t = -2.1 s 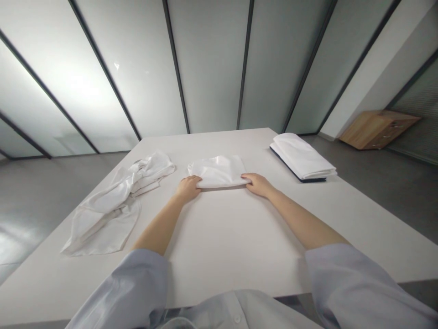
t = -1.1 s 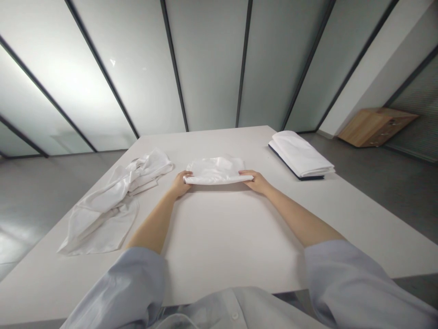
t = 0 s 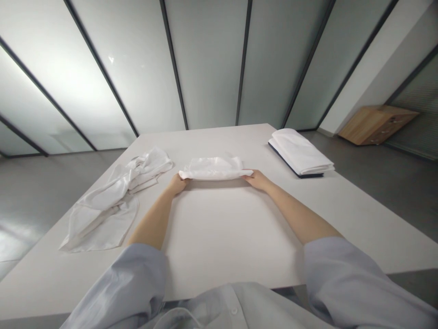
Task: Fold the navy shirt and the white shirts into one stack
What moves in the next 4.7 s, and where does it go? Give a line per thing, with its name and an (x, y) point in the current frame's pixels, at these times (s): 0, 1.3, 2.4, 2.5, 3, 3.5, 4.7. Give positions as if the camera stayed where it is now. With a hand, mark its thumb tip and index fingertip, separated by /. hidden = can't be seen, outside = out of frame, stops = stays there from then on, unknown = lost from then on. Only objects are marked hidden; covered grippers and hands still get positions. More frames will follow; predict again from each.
white shirt: (216, 168) (216, 173) (210, 176) (207, 175) (233, 171) (229, 171) (272, 160)
left hand: (192, 179)/(192, 176) (190, 170)/(187, 163) (187, 169)/(186, 168) (177, 167)/(180, 167) (178, 168)/(180, 169) (179, 169)/(180, 169) (181, 172)/(181, 173)
right hand: (241, 177)/(237, 175) (240, 169)/(243, 159) (229, 167)/(233, 169) (230, 167)/(235, 168) (238, 168)/(245, 167) (224, 168)/(234, 165) (272, 149)/(276, 150)

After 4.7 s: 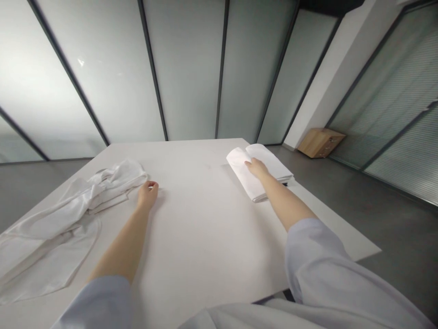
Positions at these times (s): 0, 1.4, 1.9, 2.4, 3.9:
white shirt: (246, 172) hidden (267, 158) (271, 159) (271, 159)
white shirt: (72, 210) (72, 210) (72, 210) (140, 188) (71, 217)
left hand: (157, 185)/(157, 186) (161, 190)/(161, 190) (162, 190)/(162, 189) (165, 190)/(165, 189) (172, 194)/(171, 188)

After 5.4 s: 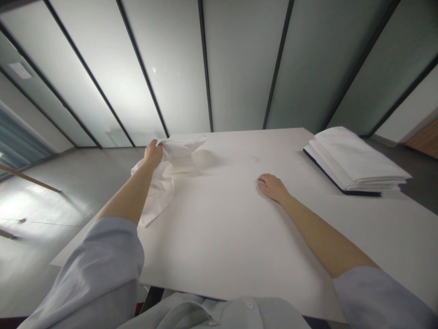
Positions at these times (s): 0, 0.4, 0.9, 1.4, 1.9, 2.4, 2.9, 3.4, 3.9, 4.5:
white shirt: (164, 172) (244, 172) (243, 172) (237, 176) (239, 180) (237, 200) (241, 197) (234, 176) (231, 177) (239, 177)
left hand: (165, 142)/(166, 142) (228, 182)/(228, 165) (217, 170)/(219, 171) (175, 163)/(173, 161) (227, 172)/(225, 177) (229, 181)/(230, 167) (233, 164)/(231, 165) (236, 183)/(231, 166) (203, 169)/(207, 170) (219, 184)/(221, 181)
right hand: (259, 184)/(257, 182) (276, 171)/(276, 164) (260, 181)/(263, 176) (266, 175)/(267, 177) (265, 169)/(267, 178) (272, 175)/(274, 173) (269, 158)/(268, 159) (254, 174)/(249, 175) (260, 186)/(253, 180) (267, 179)/(269, 184)

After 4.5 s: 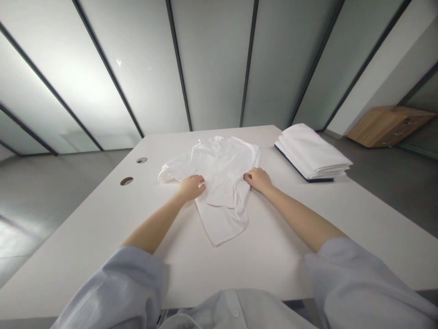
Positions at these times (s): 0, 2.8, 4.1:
left hand: (200, 185)/(202, 182) (201, 191)/(205, 179) (194, 186)/(197, 174)

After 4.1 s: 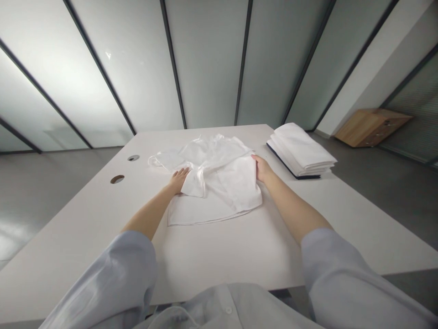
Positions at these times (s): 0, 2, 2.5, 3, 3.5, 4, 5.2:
white shirt: (218, 176) (215, 177) (213, 177) (209, 177) (217, 180) stops

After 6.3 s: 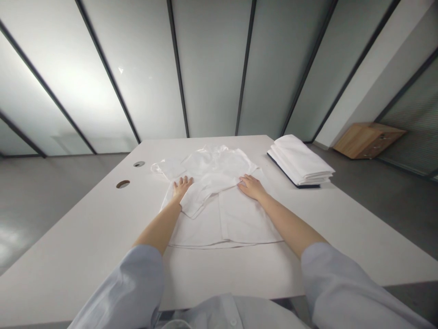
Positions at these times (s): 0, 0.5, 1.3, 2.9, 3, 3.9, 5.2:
white shirt: (218, 191) (217, 191) (216, 195) (217, 193) (217, 195) (216, 193) (216, 201)
left hand: (191, 189)/(192, 179) (190, 189)/(192, 180) (190, 191)/(192, 185) (192, 177)/(197, 193) unknown
right hand: (239, 184)/(239, 178) (239, 185)/(238, 179) (242, 187)/(239, 184) (242, 186)/(239, 184) (242, 186)/(239, 184) (243, 186)/(242, 179) (244, 161)/(249, 160)

